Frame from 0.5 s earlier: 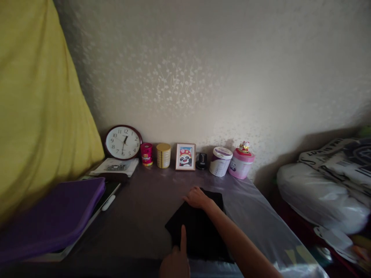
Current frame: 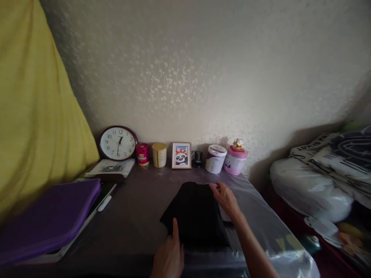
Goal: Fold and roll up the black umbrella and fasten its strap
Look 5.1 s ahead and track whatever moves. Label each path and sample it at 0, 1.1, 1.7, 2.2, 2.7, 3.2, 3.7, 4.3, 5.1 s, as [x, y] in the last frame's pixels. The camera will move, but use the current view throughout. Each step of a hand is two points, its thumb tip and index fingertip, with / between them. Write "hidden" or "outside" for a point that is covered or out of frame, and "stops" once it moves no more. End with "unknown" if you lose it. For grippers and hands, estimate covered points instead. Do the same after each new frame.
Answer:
black umbrella: [194, 215] [189, 209] stops
left hand: [178, 245]/[174, 219] [176, 240]/[174, 219] [178, 236]/[173, 222] [180, 235]/[183, 216] [174, 237]/[182, 217] [174, 237]/[179, 217] [171, 242]/[179, 217] [175, 239]/[178, 217] [177, 237]/[177, 221]
right hand: [211, 186]/[214, 184] [182, 188]/[182, 193] [174, 193]/[173, 198] [174, 202]/[170, 204] [175, 204]/[172, 206] [180, 188]/[178, 191] [213, 188]/[212, 186] [211, 211]/[211, 207] [180, 189]/[182, 186]

